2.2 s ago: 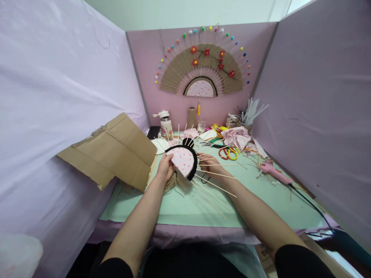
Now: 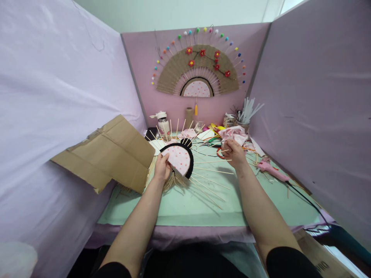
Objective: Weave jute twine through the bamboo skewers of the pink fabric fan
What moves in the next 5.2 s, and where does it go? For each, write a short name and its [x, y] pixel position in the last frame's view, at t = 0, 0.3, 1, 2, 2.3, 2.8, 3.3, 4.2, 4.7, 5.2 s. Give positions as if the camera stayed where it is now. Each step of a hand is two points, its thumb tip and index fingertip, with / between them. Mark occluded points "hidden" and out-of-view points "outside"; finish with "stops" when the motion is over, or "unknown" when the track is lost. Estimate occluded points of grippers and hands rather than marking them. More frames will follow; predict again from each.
pink fabric fan with bamboo skewers: [179, 160] [179, 158] [179, 159] [181, 162] [180, 162] [181, 163] [182, 164] [182, 157] [175, 151] [179, 153]
black yarn strand: [206, 150] [205, 157] [198, 161] [200, 167] [197, 161] [198, 167] [201, 175] [202, 171] [199, 165] [203, 167]
left hand: [170, 153]/[167, 151] [169, 153]/[167, 150] [169, 153]/[167, 150] [172, 155]/[172, 152] [172, 155]/[171, 152] [172, 156]/[172, 153] [174, 156]/[174, 153] [184, 161]/[190, 161] [179, 157]/[188, 151] [185, 156]/[195, 152]
right hand: [227, 140]/[231, 146] [226, 143]/[228, 145] [193, 163]/[190, 161] [193, 162]/[192, 162] [193, 161]/[190, 159] [195, 163]/[195, 157] [195, 155]/[196, 163] [195, 156]/[195, 162] [201, 159]/[200, 161] [201, 166]/[203, 172]

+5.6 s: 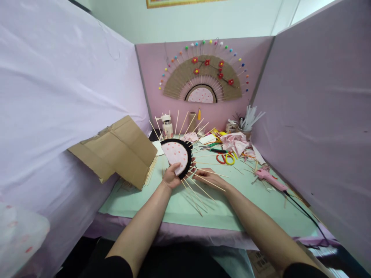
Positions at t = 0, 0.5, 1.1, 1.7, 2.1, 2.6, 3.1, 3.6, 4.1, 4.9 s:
black yarn strand: [196, 170] [195, 165] [196, 170] [202, 161] [208, 157] [206, 160] [204, 160] [198, 165] [197, 168] [205, 165]
left hand: [181, 163]/[189, 157] [180, 164]/[188, 159] [180, 164]/[190, 158] [180, 163]/[188, 157] [180, 161]/[187, 155] [179, 161]/[186, 154] [178, 159]/[183, 153] [179, 159]/[185, 159] [180, 159]/[191, 161] [177, 157]/[187, 157]
right hand: [194, 176]/[196, 181] [194, 179]/[194, 182] [194, 182]/[196, 186] [214, 166]/[215, 169] [228, 163]/[230, 167] [221, 173]/[219, 176] [216, 174]/[214, 177] [191, 190]/[193, 195] [191, 191]/[193, 195] [208, 180]/[206, 183]

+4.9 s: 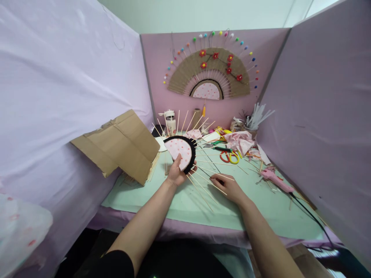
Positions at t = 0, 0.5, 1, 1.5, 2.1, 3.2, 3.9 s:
pink fabric fan with bamboo skewers: [180, 152] [180, 152] [175, 138] [175, 124] [174, 128] [178, 132] [176, 127]
black yarn strand: [209, 163] [210, 171] [213, 164] [198, 158] [203, 162] [207, 166] [214, 153]
left hand: [180, 154]/[190, 154] [180, 153]/[190, 155] [177, 141]/[188, 142] [177, 124]/[191, 125] [182, 128]/[189, 127] [189, 134]/[196, 136] [190, 130]/[191, 129]
right hand: [212, 179]/[210, 181] [223, 186]/[220, 184] [230, 182]/[228, 177] [224, 157]/[224, 155] [203, 151]/[200, 150] [214, 160]/[212, 160] [232, 155]/[233, 154]

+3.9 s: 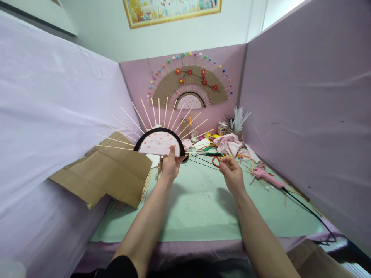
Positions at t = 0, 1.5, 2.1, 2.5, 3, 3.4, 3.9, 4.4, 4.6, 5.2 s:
pink fabric fan with bamboo skewers: [161, 144] [178, 173] [176, 171] [177, 170] [177, 171] [177, 169] [174, 156] [167, 154] [167, 156] [169, 158]
black yarn strand: [203, 162] [202, 164] [205, 170] [206, 168] [206, 170] [207, 170] [208, 164] [203, 160] [202, 161] [204, 173]
left hand: [174, 144]/[176, 143] [194, 178]/[195, 174] [191, 178]/[195, 174] [190, 178]/[195, 174] [190, 178]/[195, 174] [189, 177]/[194, 172] [188, 163]/[193, 159] [181, 160]/[183, 155] [181, 161]/[183, 157] [184, 164]/[185, 159]
right hand: [219, 162]/[220, 160] [200, 163]/[199, 164] [203, 161]/[200, 163] [209, 162]/[207, 163] [211, 163]/[209, 165] [219, 166]/[220, 168] [222, 161]/[223, 163] [219, 162]/[220, 162] [218, 163]/[218, 164] [212, 171]/[208, 163]

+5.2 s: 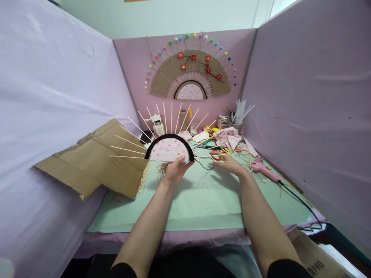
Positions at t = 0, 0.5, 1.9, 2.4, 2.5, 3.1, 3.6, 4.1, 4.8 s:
pink fabric fan with bamboo skewers: [170, 149] hidden [176, 156] [175, 163] [176, 164] [175, 162] [178, 151] [182, 151] [180, 154]
scissors with red and yellow handles: [217, 154] [217, 154] [217, 154] [224, 161] [225, 162] [230, 168] [254, 207] [233, 203] [227, 199]
right hand: [212, 164]/[209, 156] [200, 160]/[196, 159] [198, 163]/[199, 164] unknown

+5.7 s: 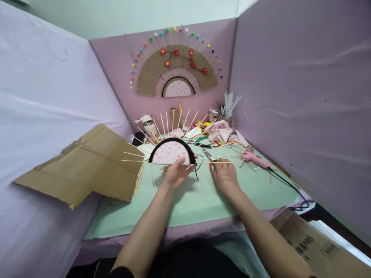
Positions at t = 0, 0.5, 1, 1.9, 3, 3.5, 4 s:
pink fabric fan with bamboo skewers: [172, 152] [172, 156] [173, 158] [172, 162] stops
pink hot glue gun: [255, 159] [255, 159] [255, 159] [255, 159] [263, 149] [267, 143] [255, 154]
left hand: [185, 158]/[190, 154] [188, 161]/[190, 160] [189, 163]/[190, 162] [187, 167]/[187, 166] stops
right hand: [214, 170]/[214, 164] [204, 167]/[199, 172] [201, 173]/[201, 176] [228, 177]/[226, 180] unknown

